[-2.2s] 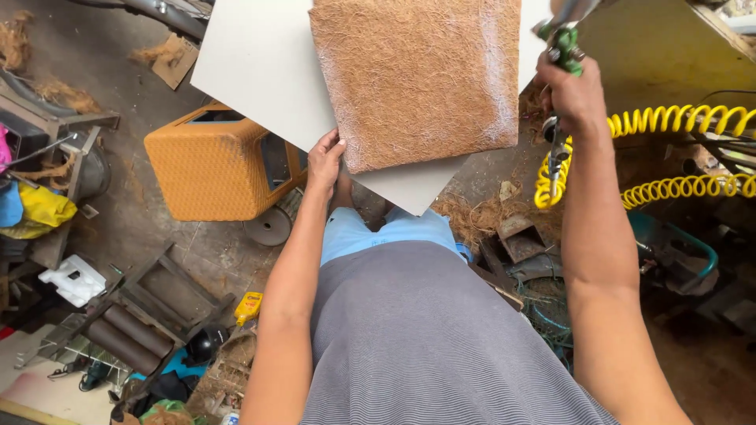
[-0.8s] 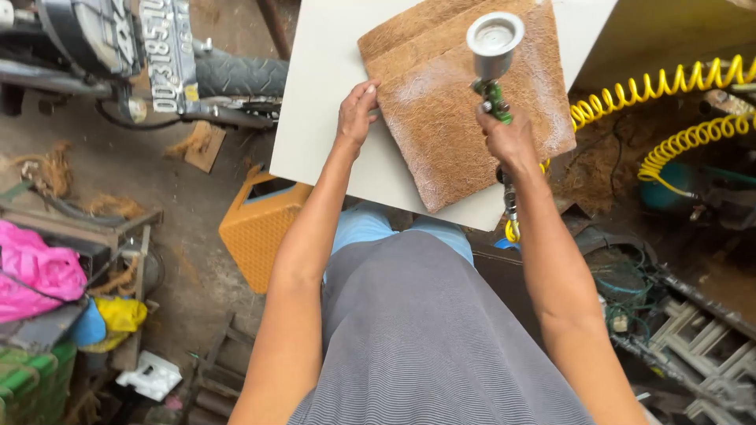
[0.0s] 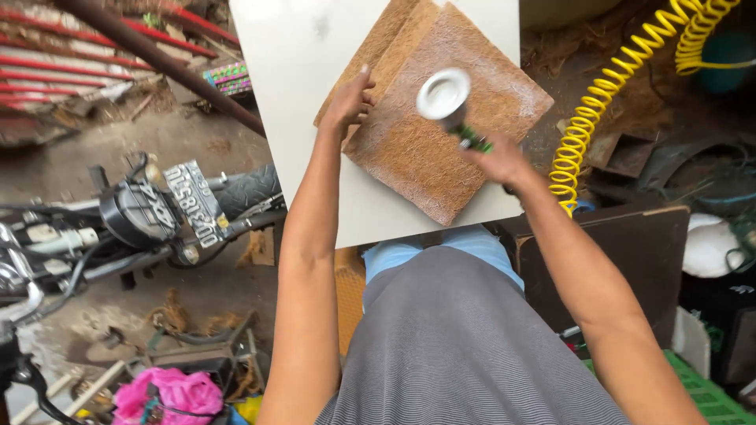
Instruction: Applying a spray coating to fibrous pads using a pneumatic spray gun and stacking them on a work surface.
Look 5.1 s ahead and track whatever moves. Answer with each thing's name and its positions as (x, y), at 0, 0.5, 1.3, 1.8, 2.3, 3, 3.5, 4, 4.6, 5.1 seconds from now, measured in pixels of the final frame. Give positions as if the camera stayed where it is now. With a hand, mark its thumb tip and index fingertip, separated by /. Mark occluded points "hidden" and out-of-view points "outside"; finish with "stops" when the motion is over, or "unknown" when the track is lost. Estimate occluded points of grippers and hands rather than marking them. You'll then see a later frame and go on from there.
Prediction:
brown coconut fiber pouch with flap: (431, 118) (438, 112) (424, 96) (427, 107) (442, 108) (428, 110) (432, 111) (423, 108) (445, 93) (449, 95)
green spray gun with metal cup: (458, 124) (541, 87) (504, 198) (581, 67) (555, 167) (570, 124) (584, 84) (584, 151) (587, 120) (534, 190)
left hand: (370, 70)/(376, 87) (390, 67)/(391, 92) (381, 92)/(386, 91) (382, 112)/(379, 105) (403, 110)/(383, 106) (385, 116)/(365, 115) (386, 112)/(366, 114) (366, 116)/(376, 108) (399, 100)/(395, 97) (400, 121)/(408, 105)
right hand: (461, 155)/(468, 144) (524, 112)/(529, 119) (511, 215)/(506, 204) (568, 90)/(571, 94) (561, 188)/(561, 189) (576, 145)/(577, 147) (581, 112)/(581, 112) (587, 172)/(583, 166) (569, 142)/(568, 136) (522, 205)/(525, 196)

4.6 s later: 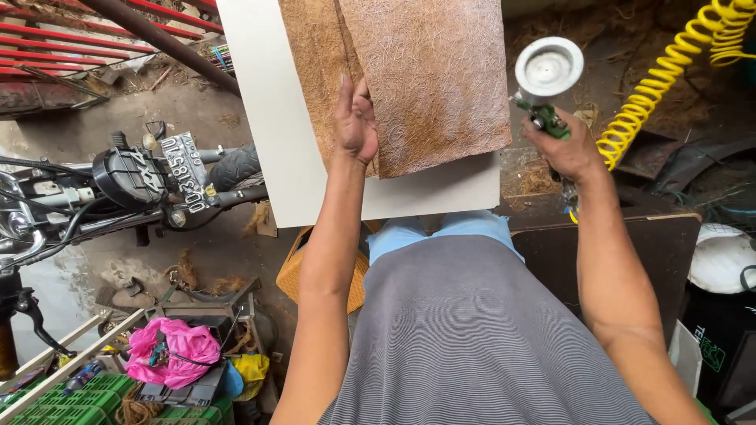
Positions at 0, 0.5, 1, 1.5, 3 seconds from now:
brown coconut fiber pouch with flap: (402, 73) (412, 76) (417, 84) (418, 89) (427, 100)
green spray gun with metal cup: (543, 109) (488, 179) (487, 186) (482, 187) (446, 204)
left hand: (345, 79)/(358, 75) (358, 101)/(375, 84) (358, 105)/(368, 90) (363, 99)/(376, 86) (378, 104)/(376, 97)
right hand: (522, 131)/(527, 125) (474, 194)/(480, 184) (475, 199)/(483, 203) (467, 202)/(475, 198) (439, 217)/(456, 223)

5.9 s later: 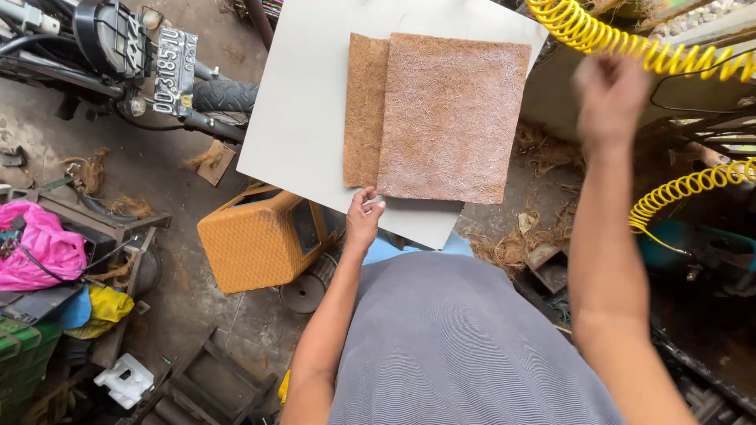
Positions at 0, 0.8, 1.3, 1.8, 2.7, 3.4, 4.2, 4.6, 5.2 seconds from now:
brown coconut fiber pouch with flap: (437, 118) (429, 121) (434, 127) (430, 122) (429, 129) (430, 125) (471, 113) (452, 111) (447, 120)
green spray gun with metal cup: hidden hidden hidden outside (492, 68) (572, 72) (672, 138) (706, 134) (568, 154)
left hand: (383, 203)/(375, 187) (390, 111)/(377, 94) (400, 78)/(388, 66) (393, 74)/(387, 56) (401, 97)/(399, 70) (396, 103)/(394, 77) (388, 138)/(392, 127) (390, 140)/(393, 128) (451, 144)/(463, 129)
right hand: (593, 64)/(597, 58) (600, 29)/(606, 19) unknown

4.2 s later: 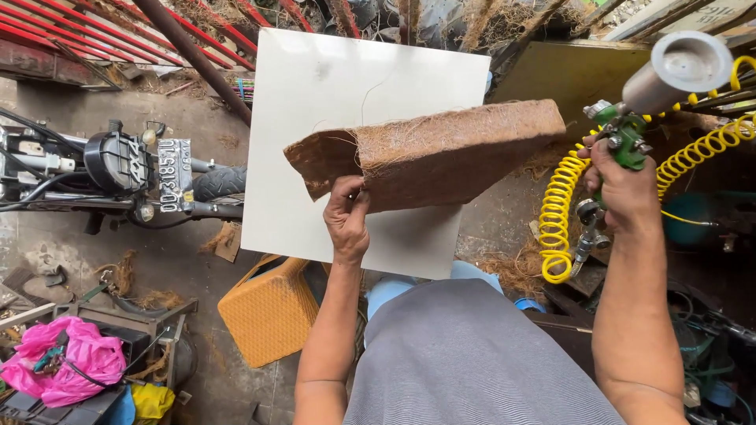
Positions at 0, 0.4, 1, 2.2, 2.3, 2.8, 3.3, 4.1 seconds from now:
brown coconut fiber pouch with flap: (431, 153) (412, 157) (405, 169) (470, 181) (467, 183) (441, 179) (435, 169) (373, 142)
green spray gun with metal cup: (628, 128) (651, 120) (518, 174) (702, 184) (699, 189) (662, 205) (624, 224) (632, 202)
left hand: (363, 193)/(363, 183) (365, 195)/(363, 185) (416, 188)/(420, 174) (418, 218)/(432, 211) (408, 216)/(422, 211) (359, 202)/(365, 193) (353, 188)/(355, 182) (315, 135)/(304, 123)
right hand: (595, 140)/(586, 147) (610, 130)/(601, 135) (498, 207)/(504, 208) (658, 198)/(649, 201) (654, 202)/(644, 202) (622, 218)/(616, 215) (595, 243)/(614, 267) (597, 213)/(595, 209)

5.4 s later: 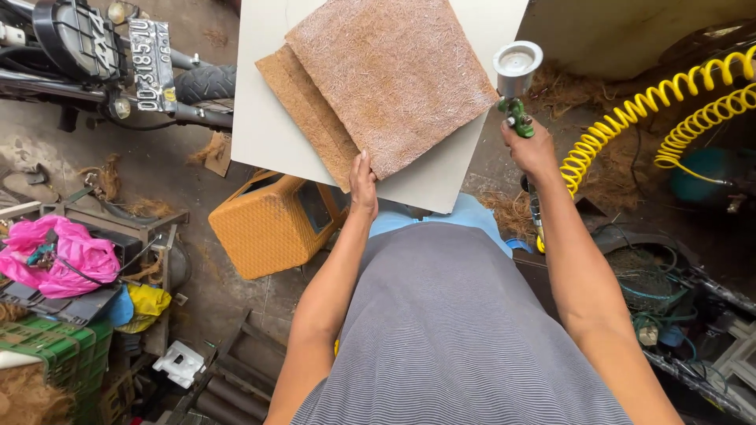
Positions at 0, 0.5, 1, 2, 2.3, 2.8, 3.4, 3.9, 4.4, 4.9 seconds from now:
brown coconut fiber pouch with flap: (378, 83) (410, 48) (406, 25) (428, 17) (431, 20) (435, 13) (438, 10) (448, 13) (469, 29) (458, 29)
green spray gun with metal cup: (515, 104) (564, 128) (518, 132) (504, 125) (507, 128) (513, 129) (562, 119) (575, 150) (587, 158) (615, 152)
left hand: (362, 154)/(370, 155) (314, 90)/(350, 80) (294, 62)/(350, 57) (334, 55)/(383, 65) (341, 56)/(387, 66) (345, 54)/(389, 68) (357, 50)/(392, 67) (468, 36)/(481, 47) (514, 48)/(522, 54) (491, 52)/(496, 55)
right hand: (503, 129)/(507, 140) (538, 145)/(539, 139) (494, 155)/(495, 148) (479, 141)/(481, 137) (484, 139)/(488, 136) (491, 147)/(493, 148) (533, 134)/(530, 133) (549, 160)/(546, 159) (562, 170)/(561, 183) (588, 160)/(584, 162)

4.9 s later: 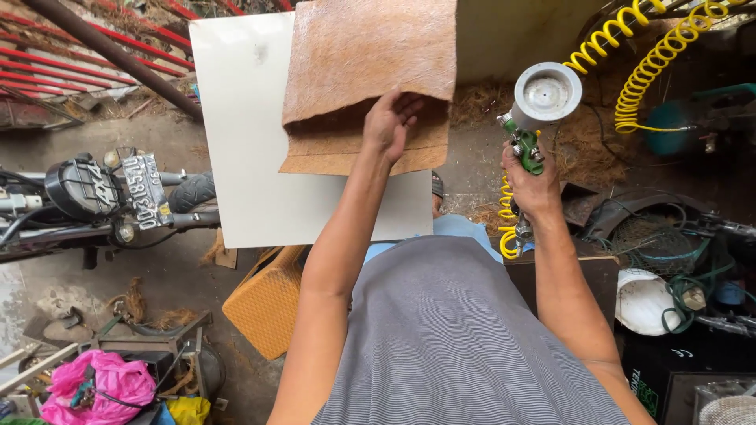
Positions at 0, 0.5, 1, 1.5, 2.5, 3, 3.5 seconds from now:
brown coconut fiber pouch with flap: (370, 80) (332, 66) (329, 70) (330, 81) (321, 128) stops
green spray gun with metal cup: (528, 132) (465, 99) (474, 14) outside hidden hidden hidden
left hand: (400, 89)/(408, 90) (289, 124)/(306, 130) (279, 115)/(301, 126) (293, 143)/(307, 127) (342, 217)/(340, 217) (351, 226)/(349, 224) (335, 232)/(332, 227)
right hand: (509, 146)/(509, 149) (448, 123)/(454, 136) (462, 43)/(470, 62) (461, 10)/(476, 14) unknown

